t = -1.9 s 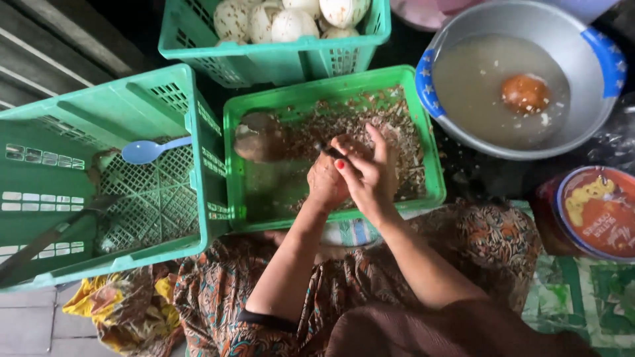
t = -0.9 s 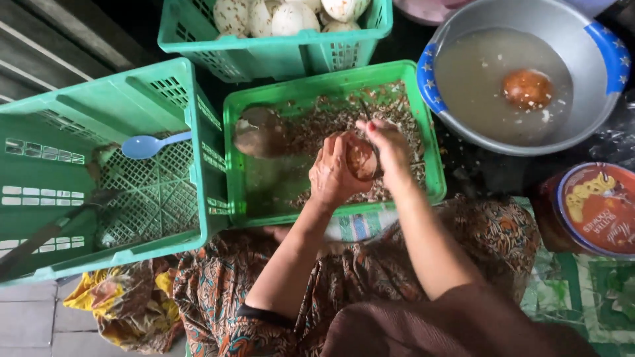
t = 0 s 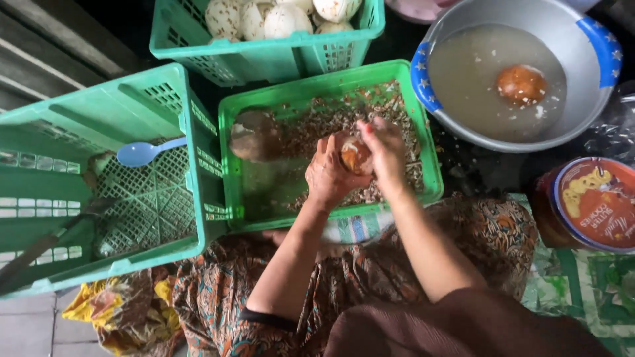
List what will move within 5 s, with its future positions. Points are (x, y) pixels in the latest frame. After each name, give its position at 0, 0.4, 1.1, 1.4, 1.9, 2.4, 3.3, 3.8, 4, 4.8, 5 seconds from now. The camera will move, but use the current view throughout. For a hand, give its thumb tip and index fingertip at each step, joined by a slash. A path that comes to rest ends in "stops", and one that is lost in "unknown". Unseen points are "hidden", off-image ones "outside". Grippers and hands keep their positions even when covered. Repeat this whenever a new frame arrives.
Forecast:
small dark peeling knife: (363, 121) (341, 136) (334, 138) (335, 144) (342, 141) (366, 120) (358, 127) (370, 126) (361, 133) (331, 148) (372, 121)
right hand: (361, 132)/(355, 129) (349, 140)/(351, 136) (343, 146)/(344, 134) (343, 149)/(348, 143) (351, 143)/(355, 141) (364, 126)/(362, 131) (355, 135)/(354, 138) (370, 124)/(364, 126) (354, 139)/(356, 135) (341, 153)/(345, 149) (362, 122)/(362, 126)

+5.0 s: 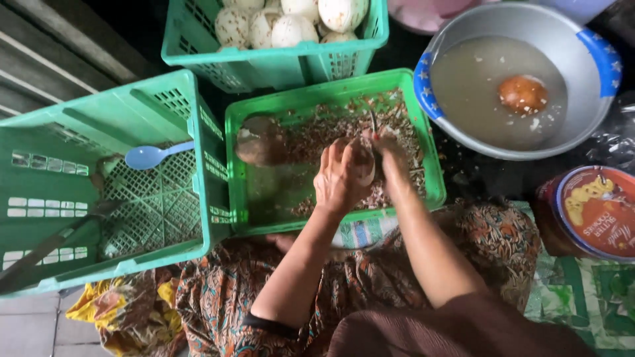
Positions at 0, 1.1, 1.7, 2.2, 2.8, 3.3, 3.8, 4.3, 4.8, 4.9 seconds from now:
small dark peeling knife: (374, 127) (356, 125) (348, 144) (341, 160) (351, 142) (371, 132) (338, 153) (331, 154) (362, 129) (366, 131)
left hand: (370, 188)/(356, 140) (366, 187)/(347, 142) (364, 185)/(345, 143) (361, 178)/(348, 137) (372, 186)/(348, 140) (367, 185)/(345, 136) (367, 181)/(347, 138) (362, 180)/(342, 140) (371, 192)/(348, 144) (368, 193)/(347, 146)
right hand: (364, 127)/(363, 131) (353, 141)/(355, 138) (341, 147)/(344, 145) (350, 157)/(354, 146) (350, 144)/(361, 134) (364, 142)/(365, 143) (344, 156)/(353, 144) (346, 157)/(348, 156) (357, 141)/(359, 140) (359, 143)/(360, 141)

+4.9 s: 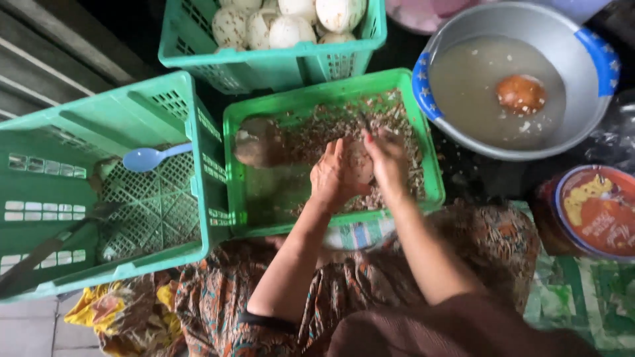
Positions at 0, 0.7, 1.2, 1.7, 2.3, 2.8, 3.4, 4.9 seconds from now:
small dark peeling knife: (365, 126) (354, 142) (366, 137) (341, 142) (328, 135) (378, 127) (372, 111) (363, 121)
right hand: (359, 138)/(359, 137) (354, 143)/(360, 148) (361, 134)/(364, 138) (343, 150)/(345, 145) (340, 146)/(344, 136) (367, 134)/(369, 136) (361, 126)/(361, 124) (363, 130)/(364, 137)

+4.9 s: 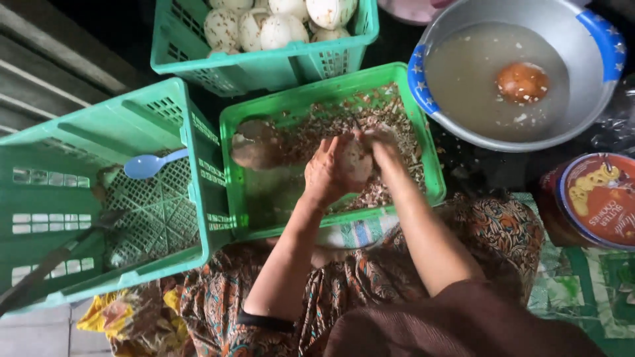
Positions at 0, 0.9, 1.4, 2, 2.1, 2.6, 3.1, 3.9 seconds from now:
small dark peeling knife: (357, 126) (371, 124) (365, 122) (357, 124) (363, 126) (334, 142) (374, 125) (358, 126)
left hand: (359, 188)/(349, 140) (366, 184)/(351, 145) (366, 189)/(348, 140) (364, 190)/(349, 142) (364, 190)/(348, 142) (357, 174)/(344, 142) (363, 180)/(338, 140) (354, 179)/(350, 142)
right hand: (358, 135)/(359, 142) (370, 134)/(365, 136) (360, 134)/(356, 134) (352, 131)/(359, 130) (358, 131)/(356, 134) (340, 158)/(342, 158) (367, 131)/(363, 133) (357, 141)/(353, 139)

